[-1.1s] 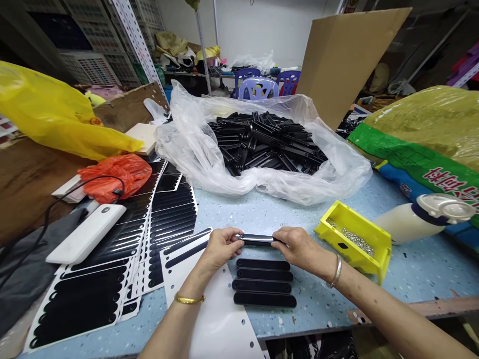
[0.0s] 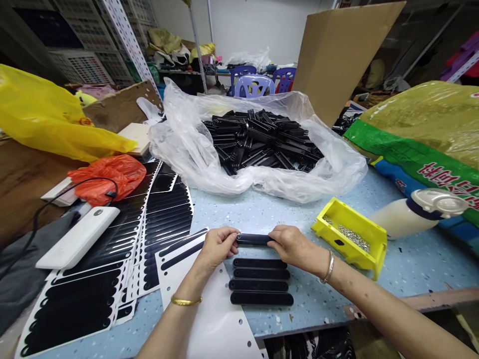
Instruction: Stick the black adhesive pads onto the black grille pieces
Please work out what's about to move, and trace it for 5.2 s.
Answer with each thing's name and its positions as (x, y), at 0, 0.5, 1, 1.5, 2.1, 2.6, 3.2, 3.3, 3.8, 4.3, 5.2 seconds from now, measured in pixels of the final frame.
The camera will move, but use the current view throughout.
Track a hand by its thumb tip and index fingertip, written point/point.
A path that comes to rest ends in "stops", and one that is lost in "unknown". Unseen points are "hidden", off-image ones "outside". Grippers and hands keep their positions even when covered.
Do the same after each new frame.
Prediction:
black adhesive pad: (253, 239) (253, 239) (255, 239) (255, 238) (254, 238) (255, 237) (255, 237) (257, 237) (259, 238) (266, 242) (254, 242)
left hand: (242, 233)/(242, 234) (242, 234)/(242, 234) (243, 234)/(242, 234) (243, 233)/(242, 235) (244, 232)/(242, 235) (246, 232)/(242, 233) (244, 232)/(242, 233) (244, 232)/(241, 234) (243, 234)/(242, 233) (264, 233)/(255, 227) (246, 233)/(242, 237)
right hand: (270, 242)/(273, 247) (271, 243)/(273, 247) (270, 243)/(272, 246) (269, 243)/(267, 242) (269, 244)/(265, 238) (270, 243)/(265, 236) (271, 243)/(267, 236) (275, 243)/(271, 234) (284, 231)/(283, 241) (278, 236)/(275, 242) (259, 228)/(271, 238)

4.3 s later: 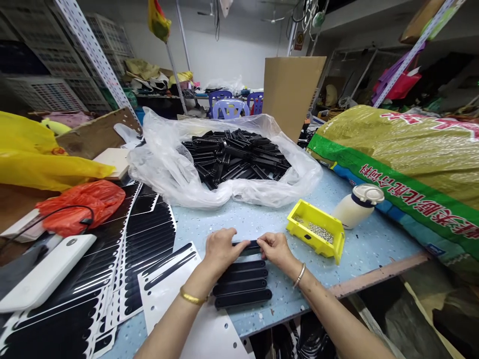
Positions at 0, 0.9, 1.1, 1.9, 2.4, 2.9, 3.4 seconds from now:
black adhesive pad: (247, 247) (236, 249) (235, 248) hidden hidden hidden hidden
left hand: (244, 240)/(236, 236) (227, 241)/(225, 247) (227, 242)/(226, 249) (242, 284)/(248, 261) (238, 275)/(244, 254) (232, 261)/(239, 253) (190, 259)/(196, 243)
right hand: (257, 240)/(255, 246) (239, 236)/(252, 243) (241, 238)/(254, 246) (247, 257)/(243, 254) (252, 254)/(247, 252) (253, 260)/(242, 252) (264, 251)/(262, 240)

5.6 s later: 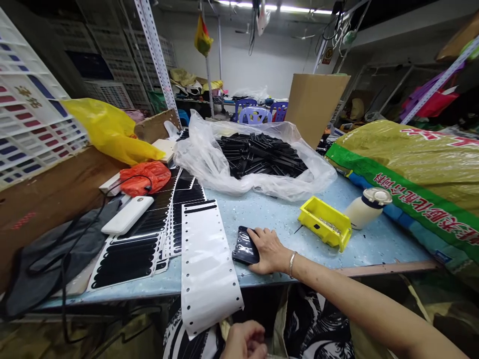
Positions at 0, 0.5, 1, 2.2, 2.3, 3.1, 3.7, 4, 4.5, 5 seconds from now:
bunch of padded black grille pieces: (246, 246) (256, 274) (283, 347) hidden hidden hidden hidden hidden hidden hidden
white backing sheet with black pads: (208, 264) (208, 264) (208, 264) (208, 264) (208, 264) (208, 264) (203, 254) (197, 230) (188, 214) (188, 214)
clear plastic bag of black grille pieces: (256, 158) (256, 158) (256, 158) (256, 158) (256, 158) (256, 158) (256, 158) (256, 158) (253, 161) (253, 175)
left hand: (272, 348)/(269, 333) (282, 315)/(275, 285) outside/(290, 344) unknown
right hand: (250, 266)/(247, 230) (261, 302)/(261, 256) outside/(275, 324) unknown

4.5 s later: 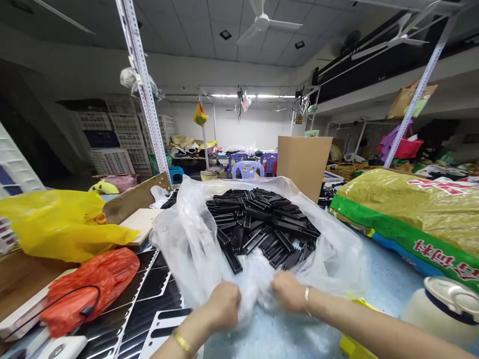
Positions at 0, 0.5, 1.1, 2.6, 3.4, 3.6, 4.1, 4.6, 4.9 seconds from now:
clear plastic bag of black grille pieces: (258, 239) (265, 262) stops
black grille piece: hidden hidden hidden (251, 240) (267, 252) (271, 271) outside outside outside
black grille piece: hidden hidden hidden hidden hidden (241, 290) outside outside outside
left hand: (235, 309)/(239, 311) (233, 230)/(224, 223) (232, 255)/(231, 247) (234, 286)/(232, 291) unknown
right hand: (282, 295)/(279, 294) (261, 226)/(268, 225) (283, 230)/(286, 230) (259, 248)/(258, 241) (278, 265)/(280, 270) (286, 287)/(286, 291) outside outside outside

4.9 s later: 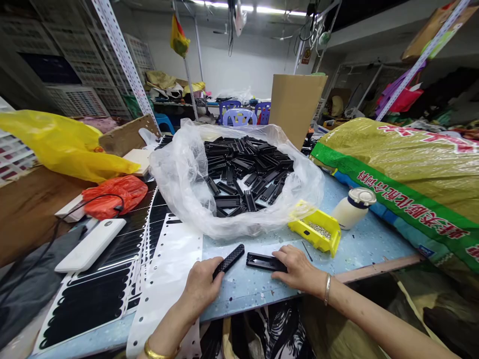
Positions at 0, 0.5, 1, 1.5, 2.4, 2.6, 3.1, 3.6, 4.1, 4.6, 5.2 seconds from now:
black grille piece: (266, 262) (263, 275) (250, 270) (250, 287) (244, 286) (244, 286) (242, 286) (244, 283) (239, 279) stops
black grille piece: (230, 260) (237, 259) (234, 258) (233, 259) (234, 259) (239, 247) (247, 260) (244, 273) (239, 270) stops
black grille piece: hidden hidden hidden hidden hidden hidden hidden hidden (247, 200) (251, 185) (243, 231)
left hand: (219, 271)/(224, 263) (223, 255)/(225, 259) (221, 279)/(228, 267) (220, 292)/(231, 287) (226, 293)/(228, 287) (221, 291)/(224, 290) (218, 290)/(219, 268) (221, 288)/(228, 276) (223, 236)/(224, 230) (230, 204)/(232, 197) (233, 214)/(232, 223)
right hand: (274, 274)/(274, 262) (273, 270)/(285, 272) (261, 261)/(265, 268) (265, 287)/(272, 284) (248, 262)/(246, 250) (248, 256)/(256, 259) (264, 267)/(262, 264) (265, 290)/(259, 269) (253, 207)/(255, 211) (253, 196)/(253, 197) (259, 240)/(252, 227)

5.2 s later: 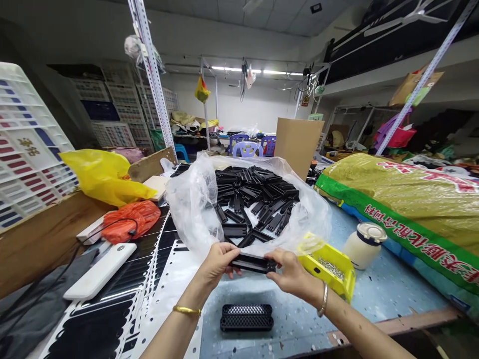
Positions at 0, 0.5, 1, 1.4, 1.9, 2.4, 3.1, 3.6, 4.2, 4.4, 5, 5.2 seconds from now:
black grille piece: (252, 263) (249, 293) (250, 298) stops
black grille piece: hidden (247, 239) (247, 239) (246, 239) (242, 240) (245, 249) (248, 277) (246, 291) stops
black grille piece: hidden (235, 230) (235, 230) (235, 230) (235, 230) (235, 230) (235, 230) (235, 230) (233, 231) (232, 232) (257, 260) (248, 280)
left hand: (244, 245)/(242, 254) (236, 292)/(242, 287) (232, 290)/(241, 290) (233, 256)/(240, 257) (237, 249)/(235, 244) (237, 257)/(238, 259) (238, 281)/(238, 263) (230, 283)/(235, 281) (220, 265)/(225, 263) (220, 262)/(224, 260) (227, 250)/(232, 247) (231, 268)/(236, 269)
right hand: (268, 275)/(261, 259) (267, 291)/(266, 295) (271, 287)/(270, 293) (256, 239)/(249, 234) (255, 239)/(249, 231) (264, 256)/(265, 236) (261, 275)/(259, 271) (262, 287)/(256, 287) (230, 248)/(234, 245) (238, 239)/(240, 240) (271, 268)/(270, 268) (265, 286)/(268, 290)

